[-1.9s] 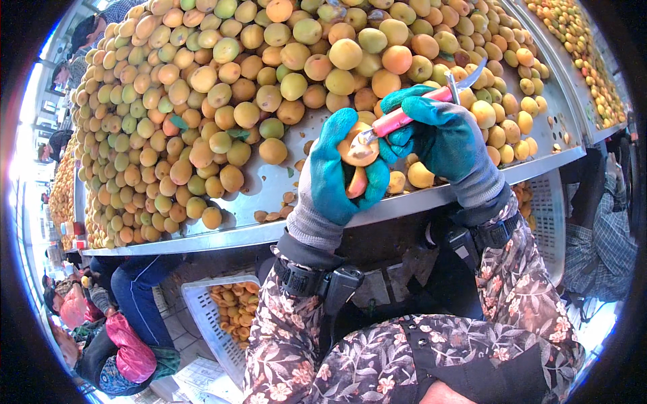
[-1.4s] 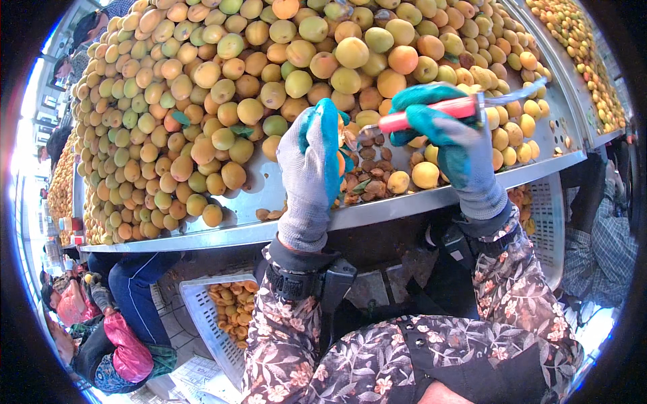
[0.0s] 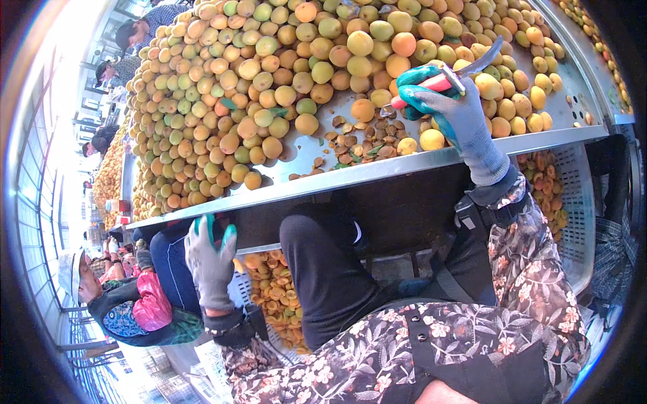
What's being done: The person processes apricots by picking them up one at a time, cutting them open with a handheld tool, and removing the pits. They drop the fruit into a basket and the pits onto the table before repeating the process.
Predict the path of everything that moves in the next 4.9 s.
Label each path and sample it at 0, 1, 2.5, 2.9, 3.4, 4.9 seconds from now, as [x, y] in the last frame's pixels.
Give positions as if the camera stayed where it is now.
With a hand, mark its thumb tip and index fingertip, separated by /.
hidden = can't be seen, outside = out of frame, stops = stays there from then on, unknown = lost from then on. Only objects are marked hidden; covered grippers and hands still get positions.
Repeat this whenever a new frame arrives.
red-handled pitting knife: [437, 84] [400, 103] [417, 87] [419, 118] [408, 120] [406, 122]
yellow apricot: [306, 123] [363, 102] [330, 96] [332, 103] [328, 107] [336, 106]
left hand: [230, 232]/[207, 215] [351, 102]/[361, 90] [333, 115]/[339, 67] [355, 117]/[340, 79] [349, 120]/[336, 83] [356, 129]/[337, 84]
right hand: [412, 90]/[407, 82] [394, 117]/[396, 90] [401, 103]/[399, 85] [413, 130]/[415, 108] [417, 134]/[405, 107] [412, 134]/[399, 107]

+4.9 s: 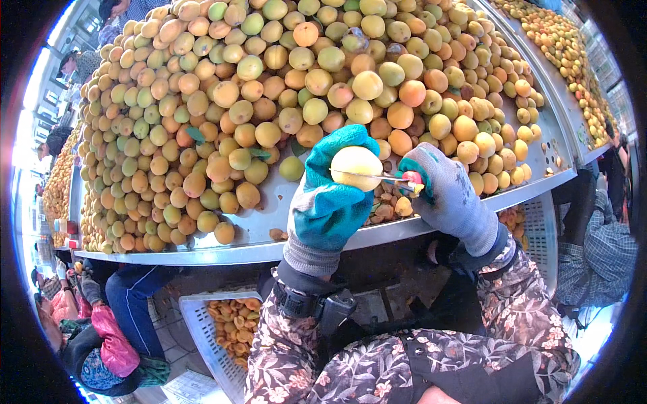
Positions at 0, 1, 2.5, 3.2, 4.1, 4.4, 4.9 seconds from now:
red-handled pitting knife: [410, 181] [395, 166] [417, 147] [469, 132] [448, 144] [441, 146] [432, 135]
yellow apricot: [356, 169] [352, 137] [377, 158] [358, 186] [362, 194] [357, 193] [354, 188]
left hand: [371, 194]/[356, 140] [329, 139]/[362, 118] [364, 139]/[358, 142] [370, 166]/[362, 140] [378, 173]/[370, 158] [365, 173]/[358, 158] [351, 146]/[366, 149]
right hand: [414, 192]/[407, 165] [398, 186]/[400, 155] [389, 156]/[378, 143] [462, 120]/[428, 95] [413, 165]/[407, 144] [405, 164]/[395, 138] [412, 151]/[396, 139]

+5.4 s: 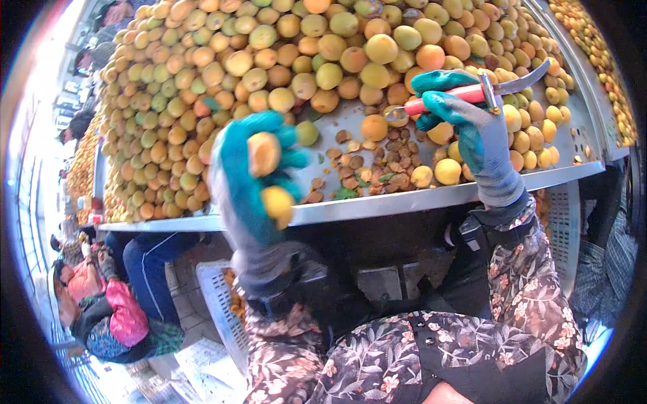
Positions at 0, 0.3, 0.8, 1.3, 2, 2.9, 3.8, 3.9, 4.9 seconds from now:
red-handled pitting knife: [467, 95] [450, 100] [451, 96] [495, 116] [436, 126] [439, 136] [429, 132] [427, 130] [381, 134]
yellow apricot: [237, 196] [237, 196] [285, 166] [394, 108] [382, 111] [389, 116] [381, 122] [385, 121] [329, 113]
left hand: [261, 150]/[270, 127] [212, 264]/[194, 258] [257, 179]/[234, 179] [398, 154]/[375, 81] [405, 151]/[374, 85] [409, 152]/[365, 75] [406, 137]/[391, 105] [384, 121]/[395, 108] [317, 99]/[346, 96]
right hand: [437, 98]/[427, 85] [419, 106]/[409, 94] [416, 104]/[410, 87] [455, 126]/[452, 96] [417, 147]/[415, 114] [421, 153]/[421, 117] [416, 153]/[416, 113] [414, 152]/[415, 112] [387, 166]/[381, 176]

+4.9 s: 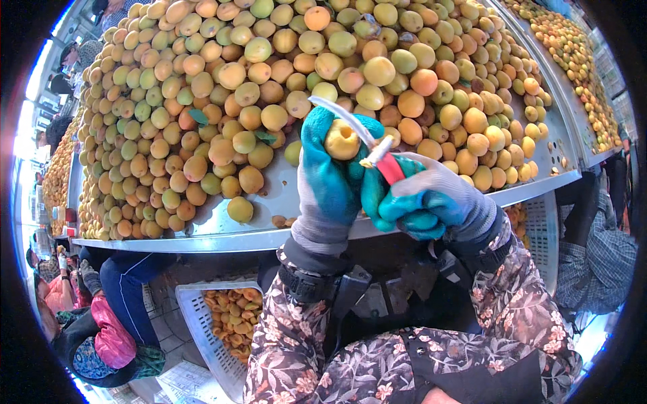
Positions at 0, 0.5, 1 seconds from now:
red-handled pitting knife: [385, 162] [410, 175] [404, 183]
yellow apricot: [342, 140] [327, 152] [320, 155]
left hand: [323, 123]/[349, 122] [303, 134]/[348, 118] [354, 142]/[315, 111]
right hand: [391, 194]/[383, 202] [403, 186]/[399, 158] [400, 199]/[392, 168]

